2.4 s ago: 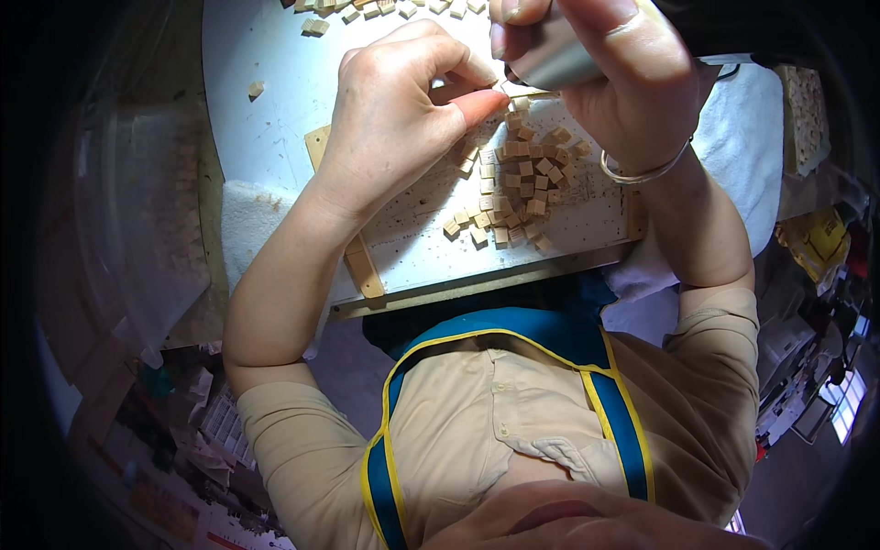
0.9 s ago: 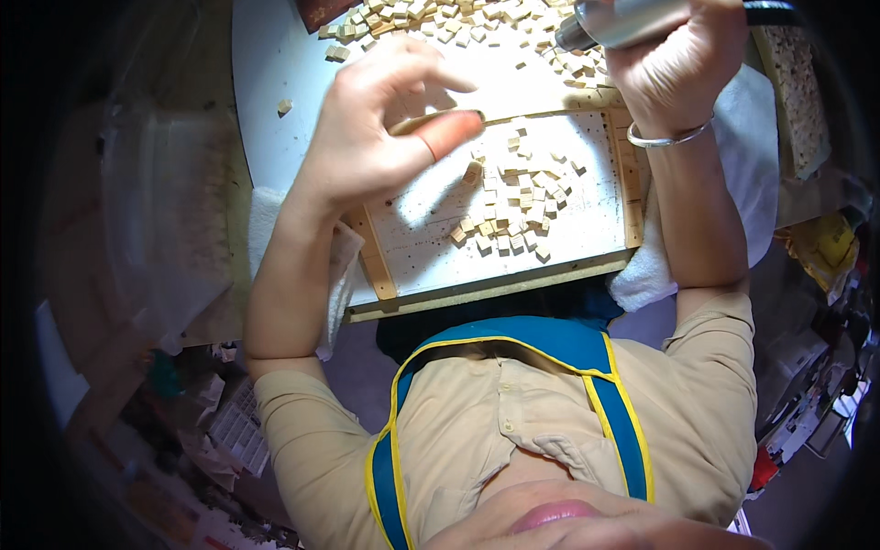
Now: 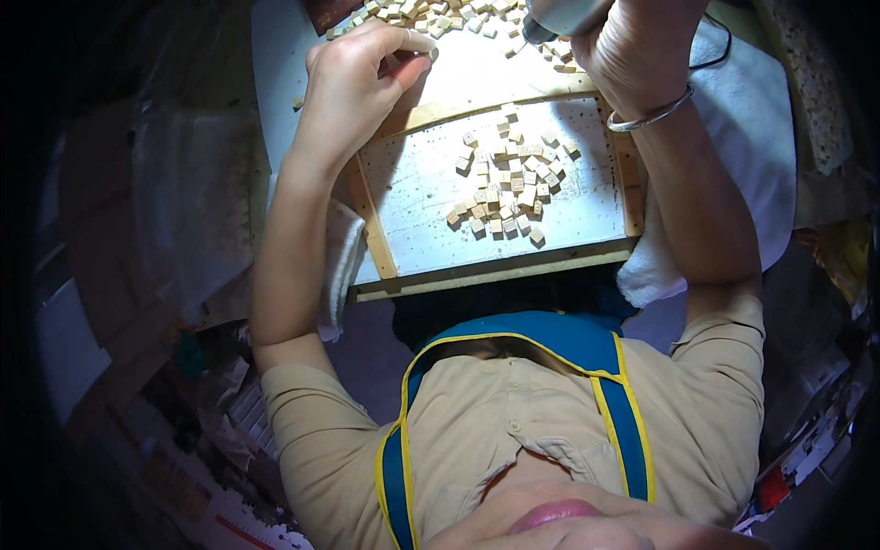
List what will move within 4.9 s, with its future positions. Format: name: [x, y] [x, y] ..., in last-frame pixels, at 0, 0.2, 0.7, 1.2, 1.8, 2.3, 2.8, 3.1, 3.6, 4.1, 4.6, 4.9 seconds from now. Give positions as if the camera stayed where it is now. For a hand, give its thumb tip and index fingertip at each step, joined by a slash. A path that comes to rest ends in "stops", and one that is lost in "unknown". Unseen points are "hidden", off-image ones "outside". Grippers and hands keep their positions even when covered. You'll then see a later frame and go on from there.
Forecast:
silver and black handheld drill: [567, 11] [568, 14] [562, 26] [529, 51] [533, 52] [524, 55] [515, 59] outside outside [533, 50] stops
small wooden cube: [432, 54] [422, 49] [488, 92] [491, 98] [495, 98] [495, 98] [495, 97] hidden hidden hidden hidden hidden
left hand: [422, 64]/[424, 42] [416, 60]/[416, 40] [483, 105]/[483, 88] [494, 111]/[480, 96] [496, 108]/[483, 94] [495, 107]/[483, 98] [494, 108]/[480, 100] [482, 135]/[480, 97] [503, 60]/[494, 44] [488, 119]/[474, 100] [492, 111]/[470, 100] [492, 111]/[471, 102]
right hand: outside outside outside [489, 20]/outside [492, 29]/outside [481, 26]/outside [495, 32]/outside unknown

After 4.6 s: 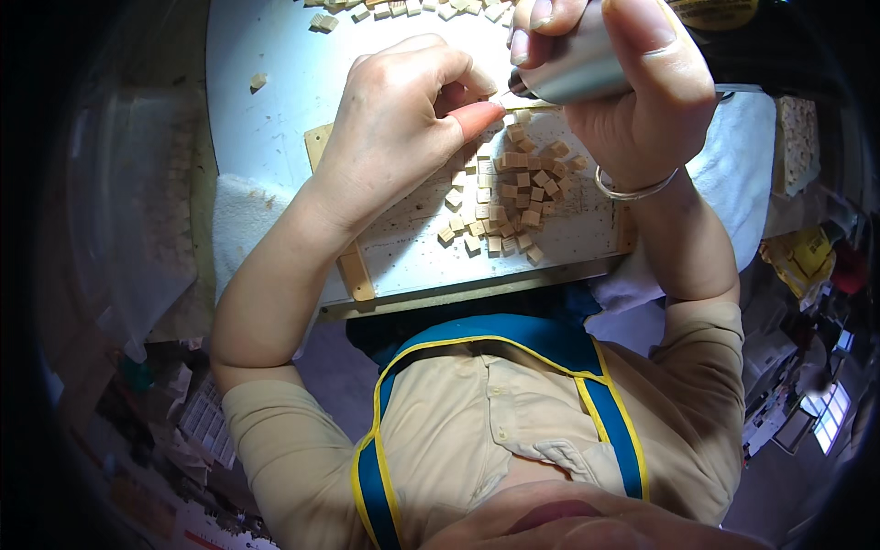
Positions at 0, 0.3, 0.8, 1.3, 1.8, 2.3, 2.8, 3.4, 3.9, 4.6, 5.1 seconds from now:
silver and black handheld drill: [588, 63] [582, 65] [579, 67] [562, 74] [680, 30] [667, 28] [643, 41] [581, 64] [576, 68] [570, 74] [662, 24]
left hand: [498, 114]/[476, 97] [497, 113]/[474, 99] [498, 111]/[475, 101] [495, 109]/[476, 99] [493, 142]/[487, 119] [473, 20]/outside [487, 115]/[475, 99] [492, 117]/[473, 100] [497, 112]/[477, 100] [496, 115]/[476, 103] [472, 41]/[471, 10]
right hand: [559, 33]/[545, 3] [554, 31]/[534, 2] [548, 36]/[535, 6] [517, 34]/[516, 3] [774, 28]/outside [762, 6]/outside outside [557, 25]/outside [539, 44]/[520, 9] [593, 39]/outside unknown

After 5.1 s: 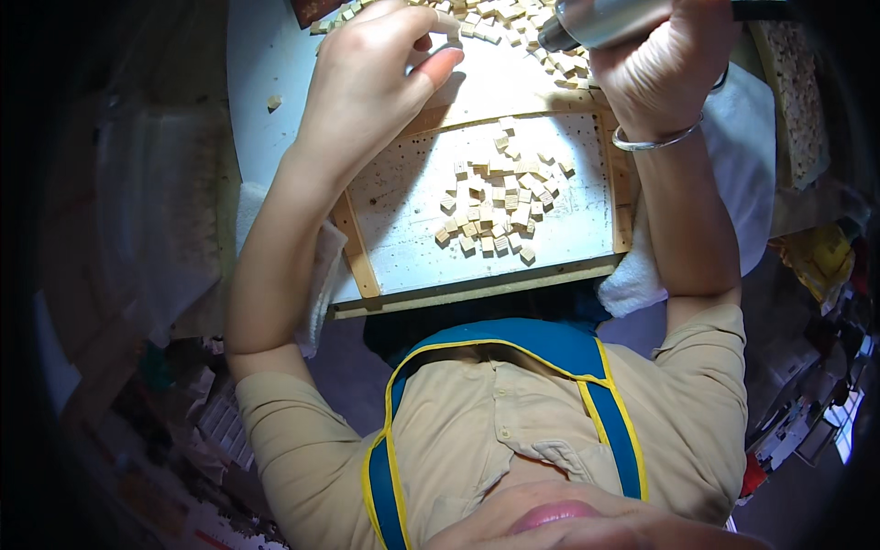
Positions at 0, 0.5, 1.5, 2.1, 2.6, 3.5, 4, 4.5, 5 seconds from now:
silver and black handheld drill: [612, 18] [601, 28] [588, 41] [542, 69] [549, 70] [539, 81] [608, 25] [616, 19] [602, 30]
small wooden cube: hidden [458, 81] [457, 112] [489, 109] [492, 108] [493, 105] hidden hidden hidden
left hand: [459, 58]/[456, 29] [455, 87]/[444, 75] [459, 129]/[464, 101] [491, 122]/[478, 101] [490, 120]/[476, 103] [490, 119]/[475, 104] [488, 132]/[477, 115] [465, 45]/[448, 22] [475, 104]/[460, 87]
right hand: outside outside outside [501, 16]/outside [524, 48]/[484, 48] [492, 69]/[475, 59] [674, 8]/outside outside outside

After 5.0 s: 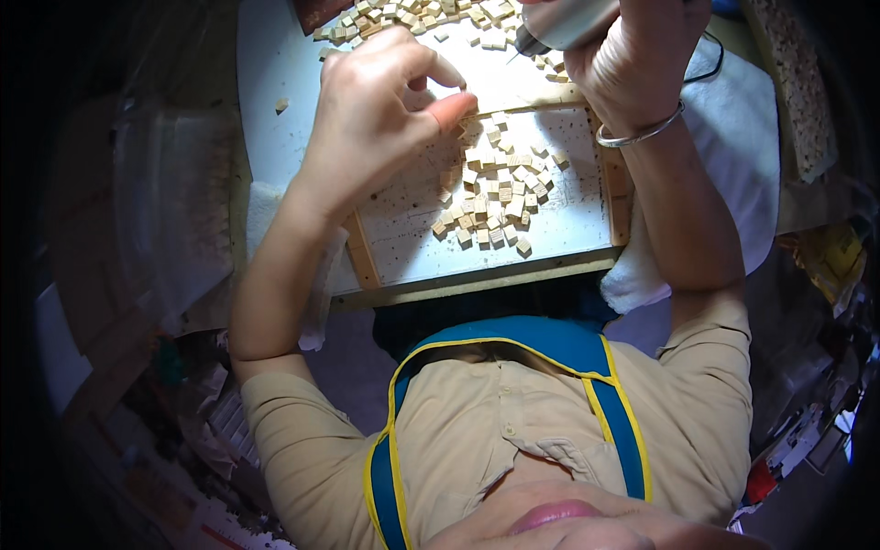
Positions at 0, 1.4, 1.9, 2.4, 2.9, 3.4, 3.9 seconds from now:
silver and black handheld drill: [571, 19] [534, 64] [506, 79] [502, 78] outside [592, 10] [548, 44]
small wooden cube: [465, 89] [484, 105] [484, 103] [484, 103] hidden hidden hidden
left hand: [468, 103]/[452, 87] [484, 117]/[468, 110] [482, 117]/[466, 110] [482, 115]/[466, 110] [458, 63]/[452, 38] [466, 106]/[463, 89] [476, 124]/[462, 104]
right hand: outside [499, 60]/[489, 14] [482, 51]/[480, 9] [501, 29]/outside unknown

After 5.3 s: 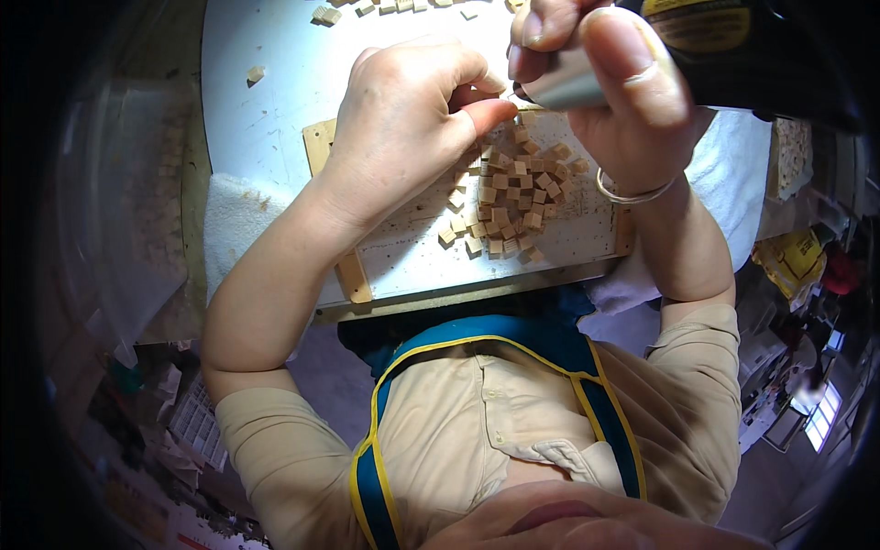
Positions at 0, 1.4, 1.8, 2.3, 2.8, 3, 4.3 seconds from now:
silver and black handheld drill: [575, 82] [674, 49] [675, 52] [665, 51] [656, 52] [648, 47] [604, 71]
small wooden cube: hidden [464, 60] [461, 55] [469, 53] [498, 77] [502, 74] [498, 102]
left hand: [506, 110]/[492, 98] [456, 69]/[451, 50] [446, 64]/[455, 39] [463, 67]/[462, 41] [479, 89]/[477, 60] [495, 85]/[490, 63] [498, 116]/[474, 105]
right hand: [523, 73]/[514, 46] [772, 22]/outside unknown

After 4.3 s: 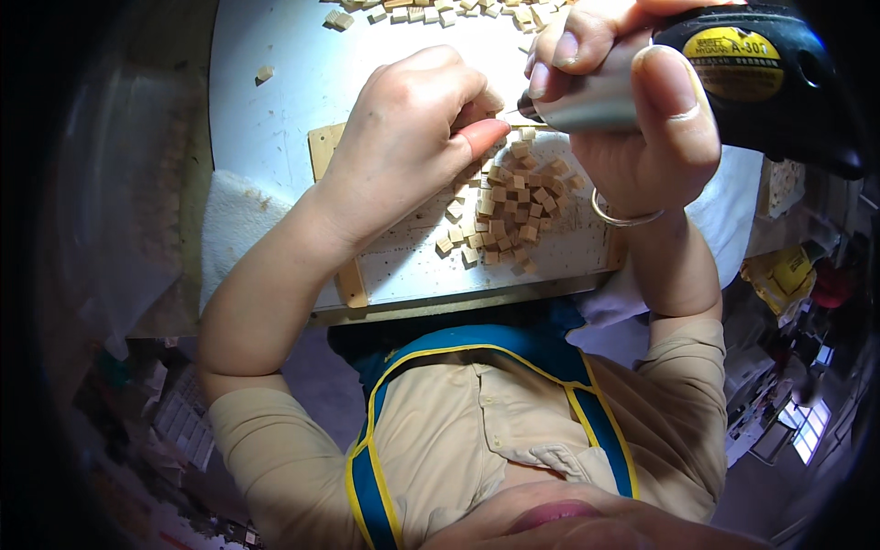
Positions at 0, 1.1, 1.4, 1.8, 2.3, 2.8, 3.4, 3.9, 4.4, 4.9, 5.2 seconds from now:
silver and black handheld drill: [608, 94] [571, 104] [692, 84] [714, 62] [699, 81] [695, 85] [637, 74] [592, 87] [592, 90] [578, 97] [549, 95]
small wooden cube: hidden hidden hidden hidden hidden [511, 87] [491, 104] [503, 109] stops
left hand: [500, 131]/[479, 118] [501, 126]/[485, 111] [501, 143]/[495, 124] [513, 53]/[511, 29] [484, 81]/[479, 63] [510, 90]/[499, 69] [491, 124]/[478, 104] [499, 124]/[487, 106] [507, 127]/[492, 106] [503, 121]/[496, 99] [501, 122]/[486, 104]
right hand: [607, 92]/[572, 30] [548, 120]/[526, 65] [776, 109]/[734, 11] unknown

